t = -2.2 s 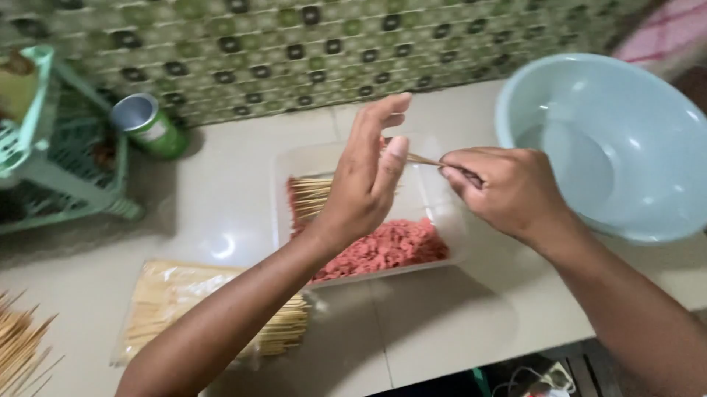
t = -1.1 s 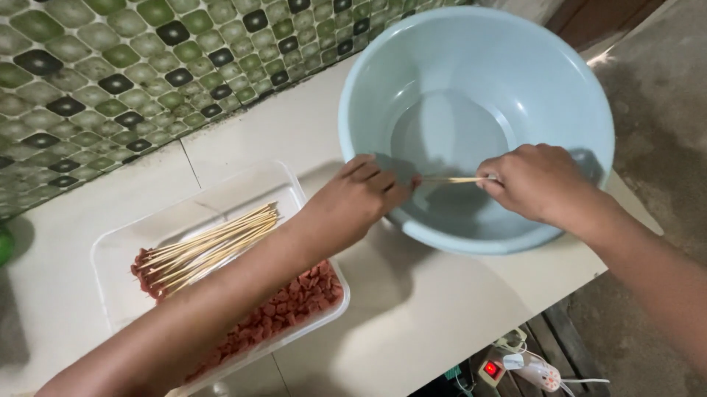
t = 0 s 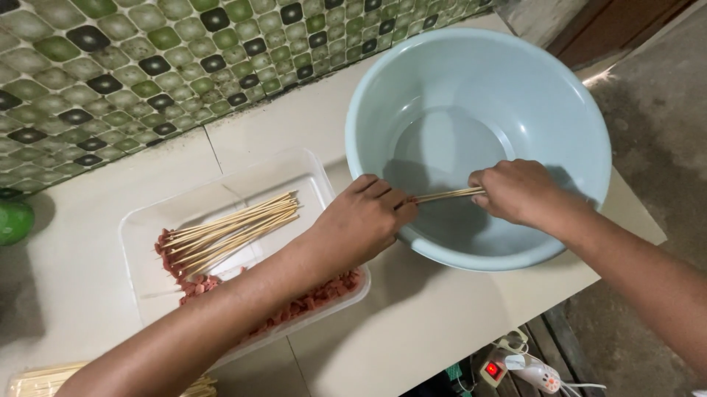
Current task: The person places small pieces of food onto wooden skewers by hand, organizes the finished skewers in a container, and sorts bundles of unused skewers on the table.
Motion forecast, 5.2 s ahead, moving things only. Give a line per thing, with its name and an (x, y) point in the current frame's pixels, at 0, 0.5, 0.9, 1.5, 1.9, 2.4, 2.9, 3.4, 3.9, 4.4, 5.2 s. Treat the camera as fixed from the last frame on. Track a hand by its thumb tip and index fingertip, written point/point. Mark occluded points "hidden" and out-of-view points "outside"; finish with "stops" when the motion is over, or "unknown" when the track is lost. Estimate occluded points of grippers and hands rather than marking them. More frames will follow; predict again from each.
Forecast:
bunch of sausage-tipped skewers: (455, 194) (470, 186) stops
bunch of sausage-tipped skewers: hidden hidden hidden hidden hidden hidden hidden hidden hidden (204, 224) (154, 257)
left hand: (390, 223)/(408, 208) (364, 260)/(362, 212) (189, 312)/(177, 289) (127, 247)/(137, 233) (119, 236)/(142, 222) (99, 241)/(131, 226) (100, 240)/(130, 226) (100, 241)/(130, 226) (98, 242)/(130, 226) (98, 240)/(128, 226) outside/(36, 209)
right hand: (480, 195)/(487, 199) (456, 201)/(447, 182) (307, 255)/(295, 241) (205, 233)/(202, 227) (222, 244)/(212, 225) (228, 240)/(217, 219) (227, 240)/(220, 223) (232, 236)/(228, 224) (232, 238)/(236, 229) (230, 236)/(239, 229) (180, 258)/(173, 256)

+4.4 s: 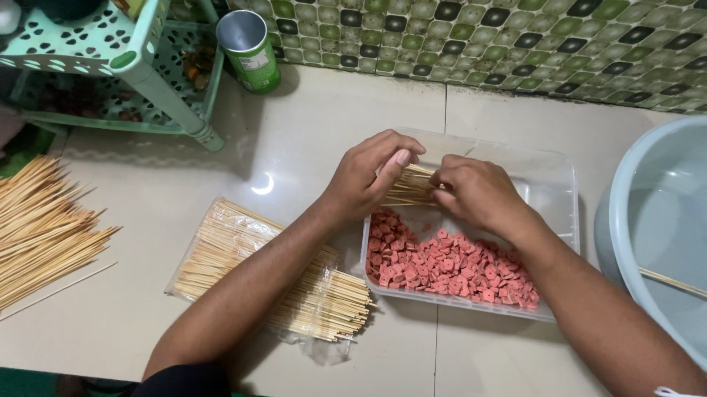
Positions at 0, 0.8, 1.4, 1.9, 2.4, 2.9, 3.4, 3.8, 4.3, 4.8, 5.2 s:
bunch of sausage-tipped skewers: (418, 176) (442, 188) (473, 175) (572, 184) outside (706, 265) (649, 251) (648, 256) (684, 271) stops
left hand: (404, 149)/(422, 150) (399, 128)/(431, 104) (371, 128)/(402, 107) (516, 123)/(575, 89) outside outside (616, 243)/(608, 234) (626, 238)/(609, 238) (649, 228)/(664, 211) (471, 207)/(495, 184) (418, 158)/(435, 148)
right hand: (434, 199)/(441, 198) (453, 202)/(442, 196) (471, 189)/(463, 184) (584, 209)/(573, 210) outside outside (657, 262)/(652, 259) (669, 266)/(655, 254) outside (549, 245)/(547, 238) (447, 191)/(449, 184)

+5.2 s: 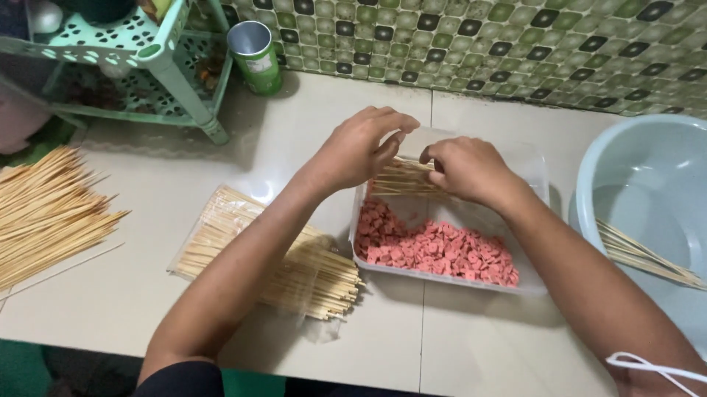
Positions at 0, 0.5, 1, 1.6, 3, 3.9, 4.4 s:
bunch of sausage-tipped skewers: hidden hidden (411, 166) (412, 165) (459, 167) (599, 201) outside
left hand: (399, 137)/(416, 129) (400, 124)/(416, 120) (399, 122)/(415, 120) (395, 118)/(412, 115) (420, 84)/(480, 84) (631, 136)/(659, 121) (694, 192)/outside
right hand: (430, 175)/(432, 170) (425, 182)/(431, 183) (428, 181)/(434, 181) (427, 175)/(435, 176) (474, 184)/(469, 185) (616, 221)/(609, 218) outside

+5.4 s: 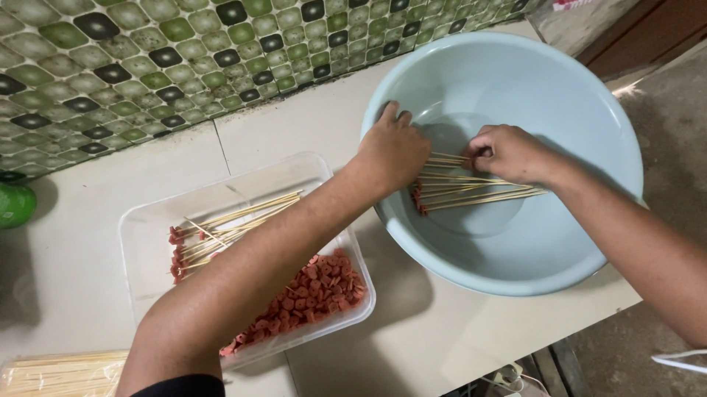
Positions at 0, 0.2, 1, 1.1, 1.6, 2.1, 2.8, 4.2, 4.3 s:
single bare wooden skewer: (210, 234) (210, 234) (210, 234) (210, 234) (258, 254) (250, 244) (301, 270) stops
bunch of sausage-tipped skewers: hidden hidden hidden hidden hidden hidden (224, 243) (203, 246) (197, 247)
left hand: (410, 159)/(409, 154) (413, 154)/(410, 153) (248, 218)/(260, 193) (197, 240)/(209, 214) (144, 239)/(162, 227) (128, 227)/(150, 215) (134, 222)/(153, 212) (36, 226)/(74, 193) outside/(59, 194)
right hand: (474, 165)/(467, 162) (478, 168)/(470, 163) (317, 244)/(314, 237) (267, 267)/(262, 259) (242, 256)/(253, 245) (248, 265)/(260, 260) (249, 258)/(244, 238) (229, 247)/(232, 242) (229, 251)/(227, 247)

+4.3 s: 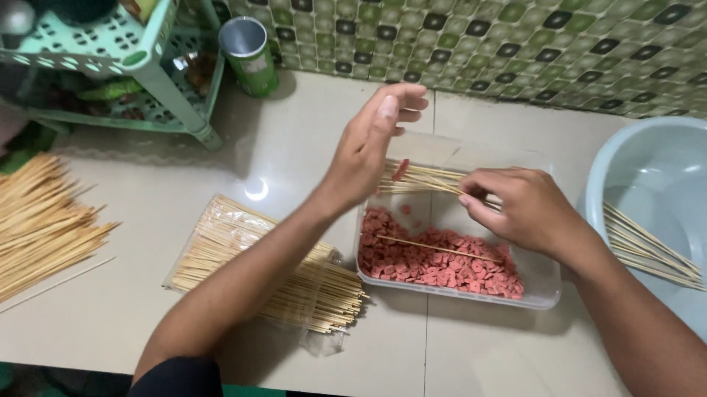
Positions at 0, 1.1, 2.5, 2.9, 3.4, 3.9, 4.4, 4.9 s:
bunch of sausage-tipped skewers: (442, 184) outside (691, 237) hidden hidden hidden hidden hidden
left hand: (396, 105)/(427, 95) outside (666, 187)/(679, 185) (610, 184)/(639, 180) (438, 162)/(458, 156) (423, 157)/(436, 154) stops
right hand: (467, 199)/(464, 195) outside outside outside/(699, 205) (482, 201)/(474, 189) (433, 199)/(430, 191) (435, 206)/(439, 197) (438, 212)/(442, 208)

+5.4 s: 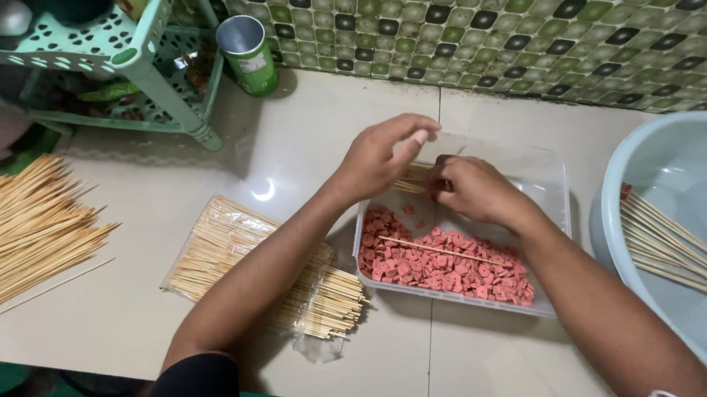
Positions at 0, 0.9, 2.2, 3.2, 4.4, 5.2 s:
bunch of sausage-tipped skewers: (420, 183) (537, 224) (664, 215) (671, 215) hidden hidden
left hand: (421, 134)/(441, 126) (573, 193)/(608, 180) (637, 189)/(634, 187) (654, 180)/(672, 171) (409, 176)/(427, 167) (415, 136)/(429, 141)
right hand: (435, 203)/(436, 200) (555, 239)/(547, 238) (677, 222)/(675, 222) (687, 235)/(674, 225) (480, 200)/(475, 188) (448, 190)/(449, 188)

